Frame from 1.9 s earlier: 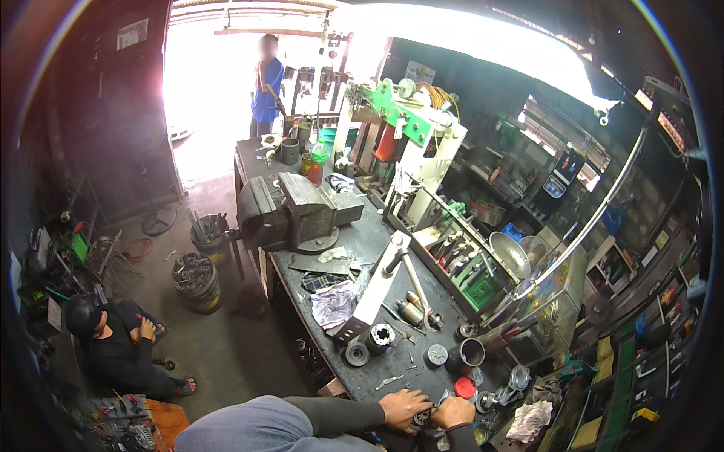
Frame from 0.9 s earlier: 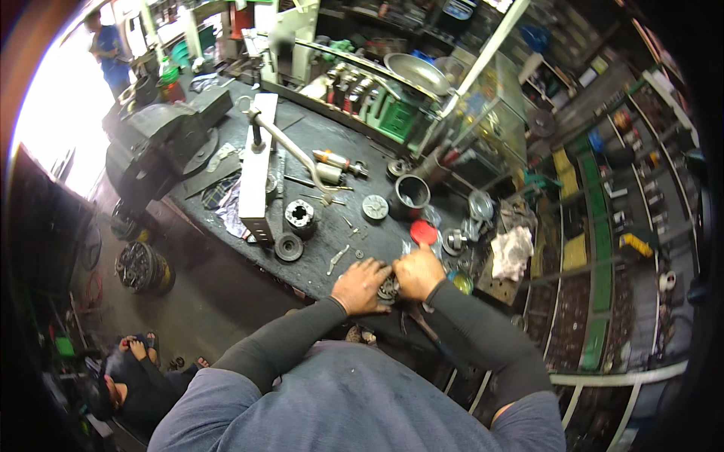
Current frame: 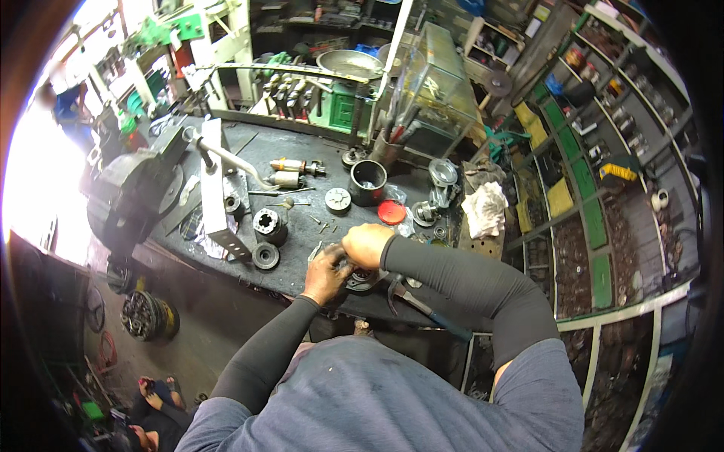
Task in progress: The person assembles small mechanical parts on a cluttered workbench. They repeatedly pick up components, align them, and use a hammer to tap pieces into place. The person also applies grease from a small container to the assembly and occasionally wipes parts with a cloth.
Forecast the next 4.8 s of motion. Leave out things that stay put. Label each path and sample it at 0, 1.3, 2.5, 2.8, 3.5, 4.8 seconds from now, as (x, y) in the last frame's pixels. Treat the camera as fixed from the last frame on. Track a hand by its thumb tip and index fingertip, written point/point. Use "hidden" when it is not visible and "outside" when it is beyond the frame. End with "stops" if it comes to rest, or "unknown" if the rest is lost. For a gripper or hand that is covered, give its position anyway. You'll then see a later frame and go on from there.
metal socket wrench: (346, 255) (369, 261) (365, 256) (369, 256) (364, 246) (365, 256)
round metal motor housing assembly: (360, 278) (368, 273) stops
left hand: (352, 264)/(346, 255) (357, 260)/(355, 244) (362, 261)/(362, 253) stops
right hand: (350, 259)/(359, 254) (387, 260)/(383, 255) (361, 254)/(374, 248) (358, 245)/(371, 242) (368, 247)/(376, 238) (359, 245)/(379, 242)

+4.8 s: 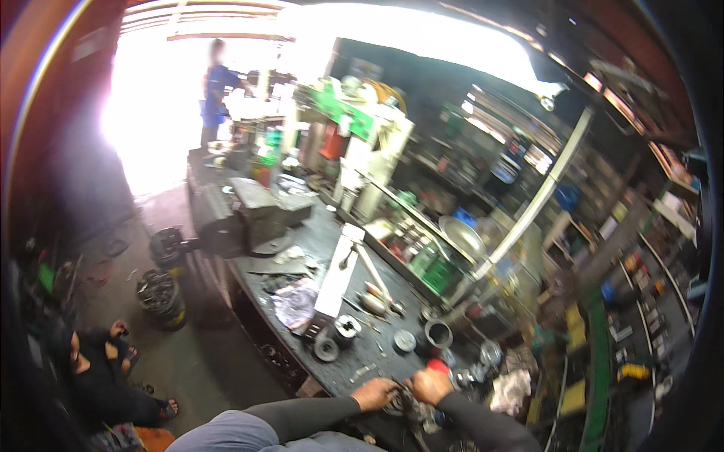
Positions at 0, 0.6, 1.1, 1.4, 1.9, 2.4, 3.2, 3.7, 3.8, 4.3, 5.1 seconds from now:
right hand: (405, 380)/(420, 385) (410, 384)/(403, 374) (412, 388)/(414, 382) (411, 379)/(407, 369) (411, 386)/(408, 373) (406, 390)/(410, 387) (408, 379)/(421, 380) (398, 384)/(412, 391) (405, 381)/(412, 378) stops

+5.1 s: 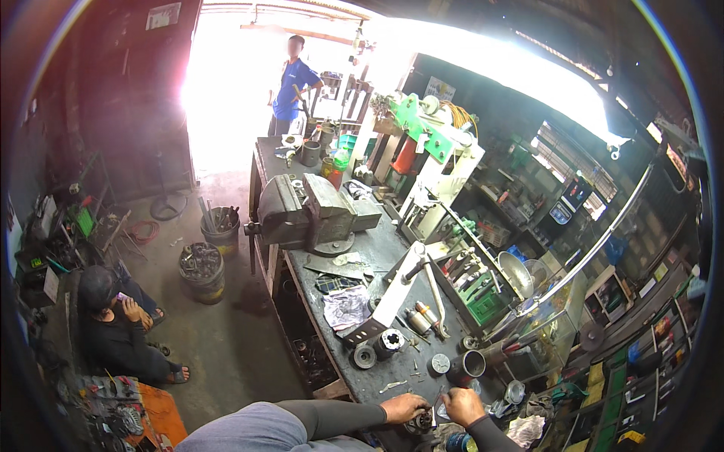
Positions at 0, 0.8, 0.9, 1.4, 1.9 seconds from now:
metal socket wrench: (434, 411) (433, 411) (429, 409) (427, 403) (422, 402)
left hand: (424, 411)/(428, 405) (422, 410)/(425, 406) (420, 411)/(423, 406) (424, 410)/(423, 406) (412, 430)/(421, 407)
right hand: (438, 399)/(445, 398) (441, 405)/(443, 397) (439, 401)/(440, 393) (423, 404)/(432, 404) (425, 401)/(430, 404)

